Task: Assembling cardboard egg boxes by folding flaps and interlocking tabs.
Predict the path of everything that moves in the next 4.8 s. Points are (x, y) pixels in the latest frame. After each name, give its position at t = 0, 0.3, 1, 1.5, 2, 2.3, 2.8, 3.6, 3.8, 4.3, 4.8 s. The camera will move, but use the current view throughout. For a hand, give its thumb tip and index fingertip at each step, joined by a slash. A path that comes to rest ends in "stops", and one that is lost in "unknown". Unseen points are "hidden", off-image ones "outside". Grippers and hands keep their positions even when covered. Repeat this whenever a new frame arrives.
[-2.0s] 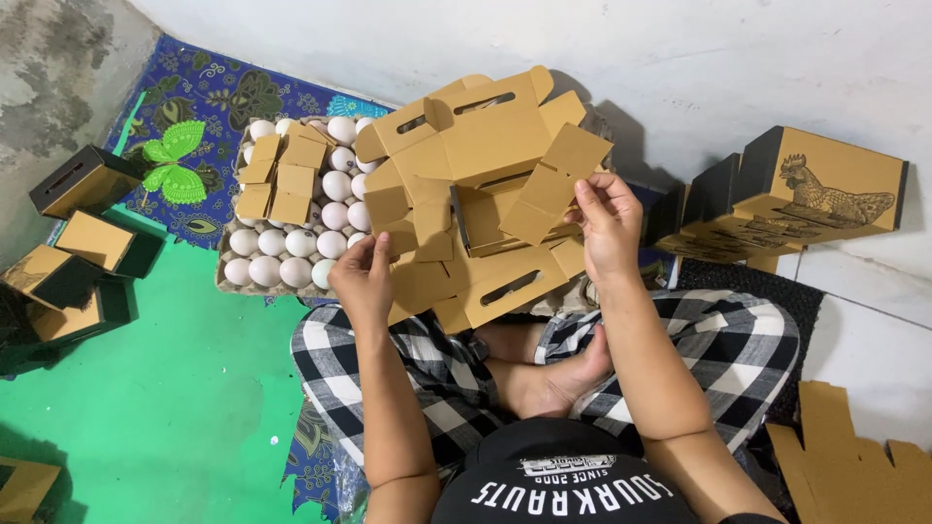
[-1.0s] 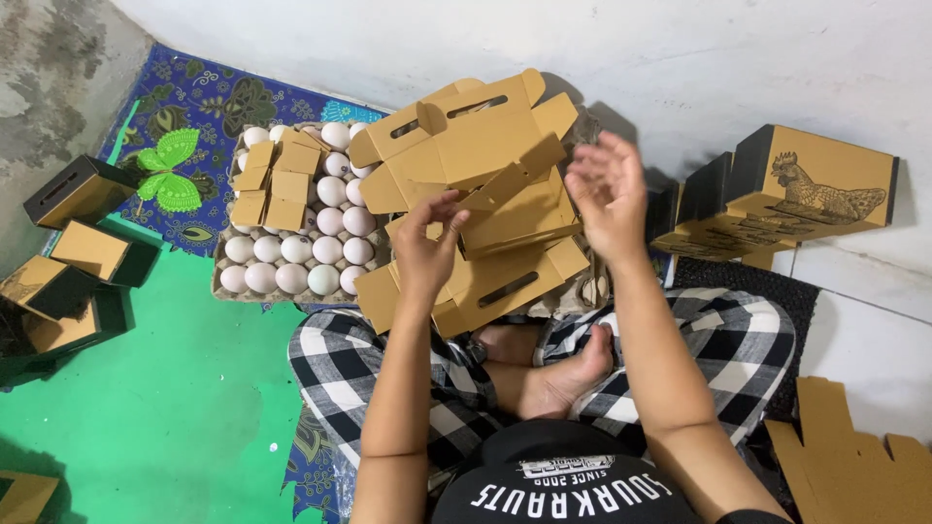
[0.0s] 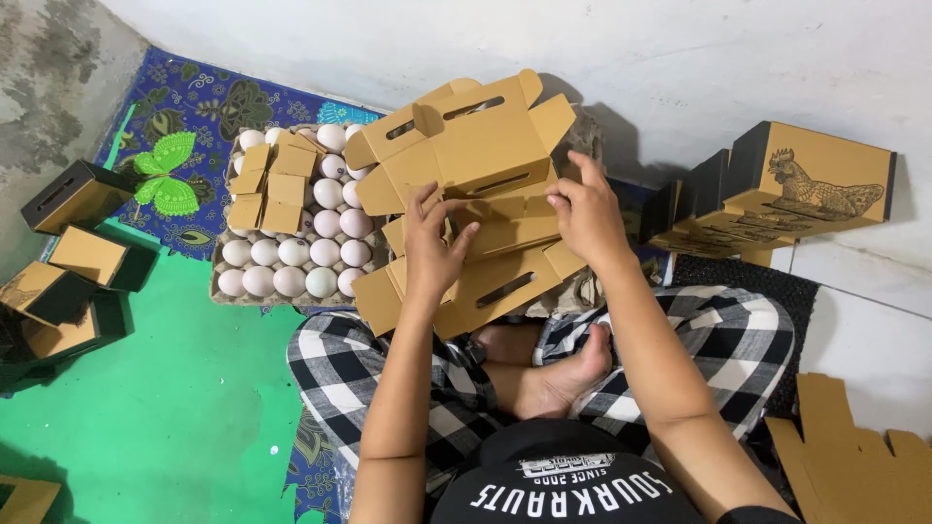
tan and black cardboard egg box with chicken print: (502, 213) (497, 193) (487, 180) stops
long slotted cardboard divider: (505, 205) (498, 190) (485, 175) (486, 179) (485, 182) (485, 182) (486, 184) (471, 184) (464, 186) (451, 192) (451, 192)
short slotted cardboard divider: (419, 259) (419, 259) (419, 259) (419, 259) (430, 268) (444, 263) (480, 263) (495, 163) (488, 163) (491, 161) (483, 165)
left hand: (475, 226)/(463, 204) (463, 216)/(454, 186) (453, 194)/(451, 189) (453, 193)/(453, 189) (456, 197)/(454, 191) (455, 196)/(453, 190) (455, 194)/(454, 190) (456, 196)/(458, 188) (457, 196)/(457, 186) (448, 189)/(387, 164) (454, 240)/(425, 169)
right hand: (554, 197)/(549, 196) (544, 185)/(538, 185) (533, 165)/(527, 167) (536, 168)/(530, 168) (433, 277)/(434, 262) (442, 281)/(456, 267) (506, 272)/(517, 270) (518, 178)/(521, 175) (517, 174)/(518, 154) (517, 178)/(514, 172) (515, 180)/(513, 177)

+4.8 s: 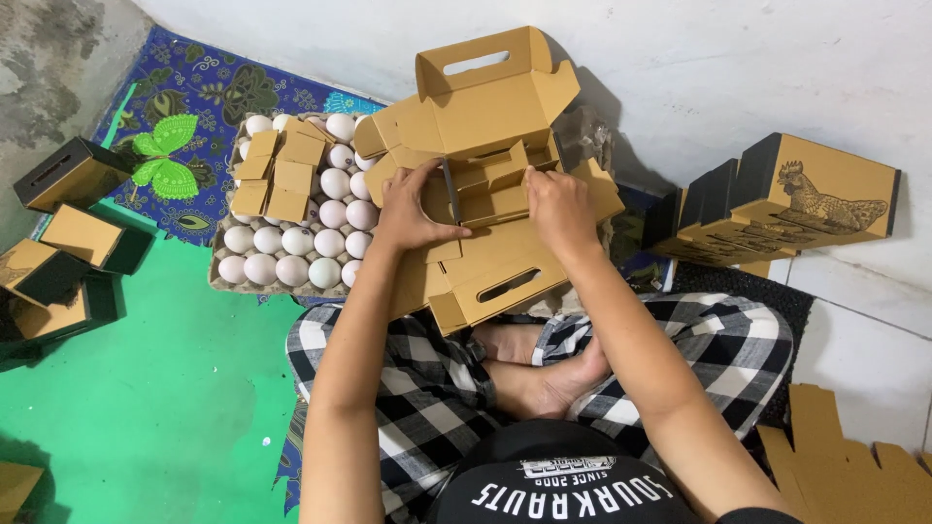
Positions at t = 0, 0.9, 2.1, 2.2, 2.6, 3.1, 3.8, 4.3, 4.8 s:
long slotted cardboard divider: (502, 180) (502, 180) (502, 180) (502, 180) (502, 180) (502, 180) (502, 180) (528, 177) (529, 180)
short slotted cardboard divider: (521, 163) (517, 169) hidden hidden (553, 172) stops
short slotted cardboard divider: (441, 252) (441, 252) (441, 252) (441, 252) (443, 259) (453, 260) (532, 175) (512, 178) (506, 184)
left hand: (465, 239)/(440, 166) (471, 239)/(446, 170) (469, 240)/(445, 169) (470, 243)/(446, 169) (447, 195)/(449, 176) (455, 202)/(447, 187) (463, 198)/(444, 186) (485, 203)/(480, 199) (485, 203)/(482, 202)
right hand: (531, 182)/(528, 179) (536, 187)/(531, 190) (495, 186)/(497, 174) (493, 182)/(495, 165) (445, 273)/(444, 259) (455, 281)/(465, 265) (548, 176)/(550, 183) (526, 191)/(527, 193) (514, 203)/(510, 197)

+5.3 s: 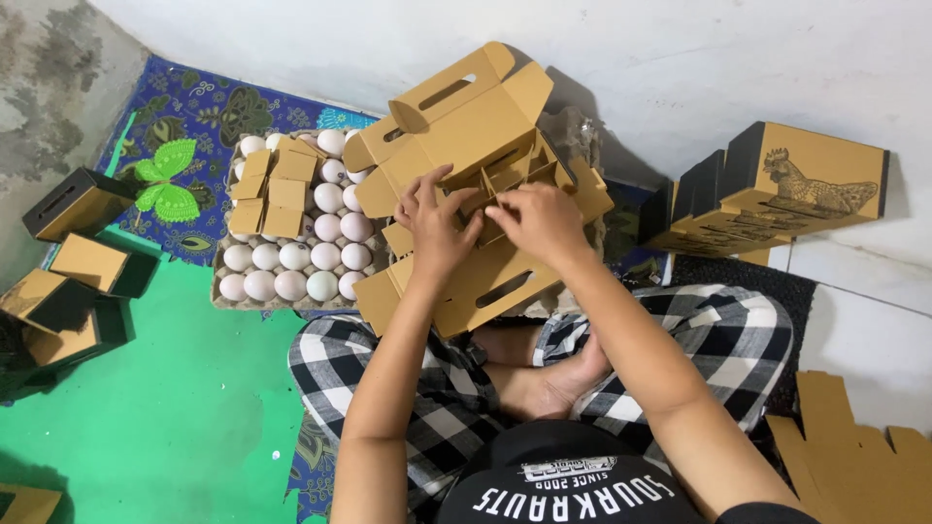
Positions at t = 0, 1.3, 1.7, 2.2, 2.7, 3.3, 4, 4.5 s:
long slotted cardboard divider: (510, 178) (518, 186) (526, 190) (507, 199) stops
short slotted cardboard divider: (530, 164) (534, 174) (532, 186) stops
short slotted cardboard divider: (489, 191) (498, 189) (511, 202) (494, 203) stops
left hand: (479, 210)/(476, 195) (506, 213)/(504, 188) (502, 207)/(490, 176) (468, 223)/(441, 197) (432, 211)/(427, 178) (377, 158)/(373, 158) (414, 192)/(406, 191) (435, 220)/(431, 217)
right hand: (499, 208)/(502, 207) (542, 186)/(537, 171) (551, 172)/(548, 155) (577, 175)/(571, 152) (549, 208)/(550, 184) (565, 104)/(573, 106) (550, 151)/(557, 154) (539, 184)/(545, 196)

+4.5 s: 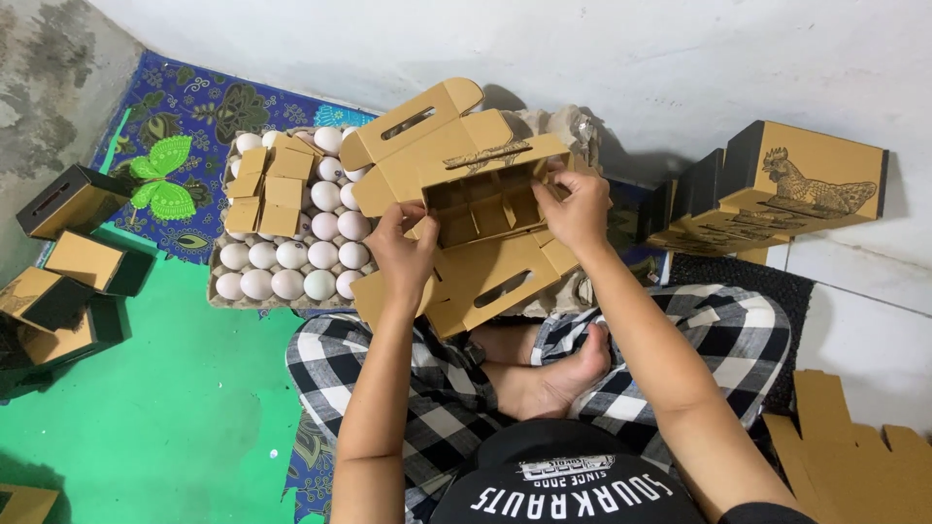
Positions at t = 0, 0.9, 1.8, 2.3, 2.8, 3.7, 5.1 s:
tan and black cardboard egg box with chicken print: (488, 196) (493, 200) (490, 200) (491, 199) (494, 203) (497, 218) (492, 217)
left hand: (430, 217)/(425, 214) (435, 230)/(424, 189) (420, 230)/(392, 187) (435, 231)/(416, 197) (447, 258)/(395, 167) (447, 270)/(453, 216) (478, 256)/(445, 196)
right hand: (533, 180)/(540, 192) (538, 182)/(546, 190) (532, 194)/(548, 113) (533, 197)/(539, 127) (537, 208)/(548, 114) (536, 239)/(533, 189) (556, 172)/(536, 165)

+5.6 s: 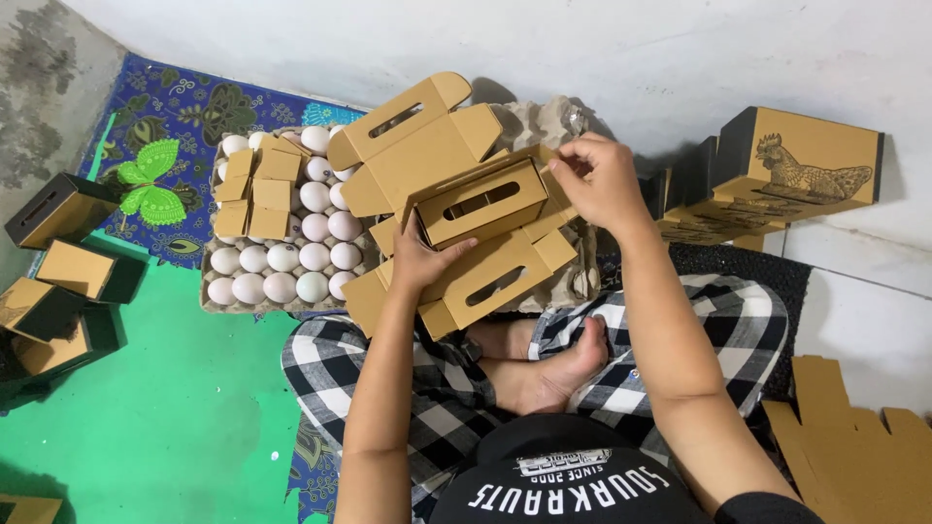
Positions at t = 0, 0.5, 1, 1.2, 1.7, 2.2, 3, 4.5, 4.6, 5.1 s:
tan and black cardboard egg box with chicken print: (479, 205) (482, 206) (474, 226) (476, 226) (474, 224) (476, 228) (475, 198) (466, 209) stops
left hand: (476, 249)/(437, 205) (476, 242)/(437, 198) (477, 243)/(440, 201) (474, 242)/(439, 202) (472, 249)/(435, 206) (469, 250)/(441, 214) (471, 232)/(433, 195) (438, 229)/(410, 184) (437, 228)/(410, 188) (441, 228)/(414, 182)
right hand: (554, 168)/(554, 161) (550, 184)/(548, 175) (445, 214)/(407, 189) (430, 210)/(409, 221) (425, 205)/(424, 232) (426, 212)/(429, 234) (528, 213)/(519, 133) (508, 204)/(509, 157) (507, 203)/(509, 160) (508, 198)/(506, 153)

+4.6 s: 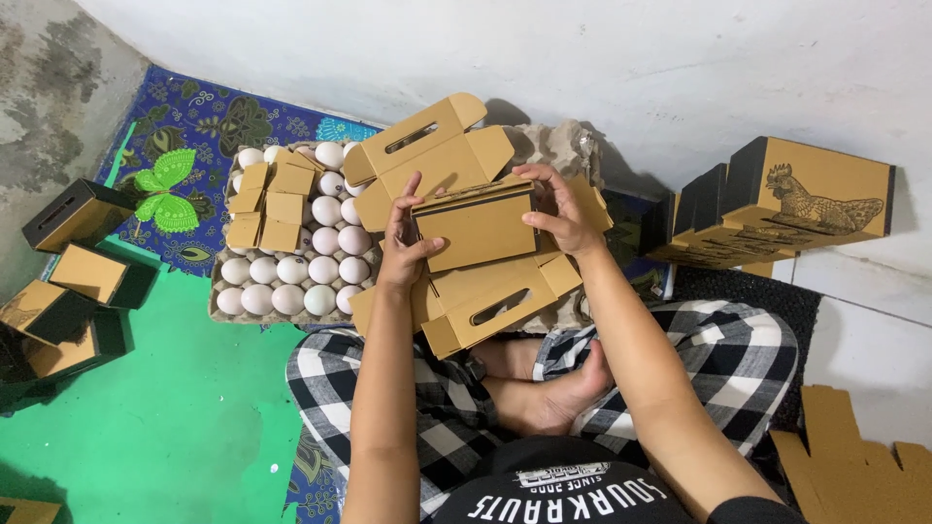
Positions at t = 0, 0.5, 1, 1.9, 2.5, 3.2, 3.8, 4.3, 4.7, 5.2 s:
tan and black cardboard egg box with chicken print: (475, 224) (474, 223) (473, 225) (481, 232) (481, 236) (484, 243) (481, 216) (481, 219) (474, 217) (497, 213)
left hand: (446, 242)/(421, 202) (450, 242)/(425, 196) (445, 244)/(422, 209) (477, 233)/(436, 241) (469, 231)/(431, 245) (426, 257)/(419, 252) (464, 224)/(453, 181) (459, 219)/(449, 179) (440, 215)/(416, 199) (458, 272)/(411, 188)
right hand: (516, 219)/(519, 177) (517, 214)/(515, 170) (520, 215)/(519, 180) (486, 218)/(533, 210) (493, 227)/(528, 211) (527, 227)/(521, 218) (500, 223)/(502, 166) (466, 251)/(496, 176) (486, 215)/(533, 160) (535, 244)/(564, 185)

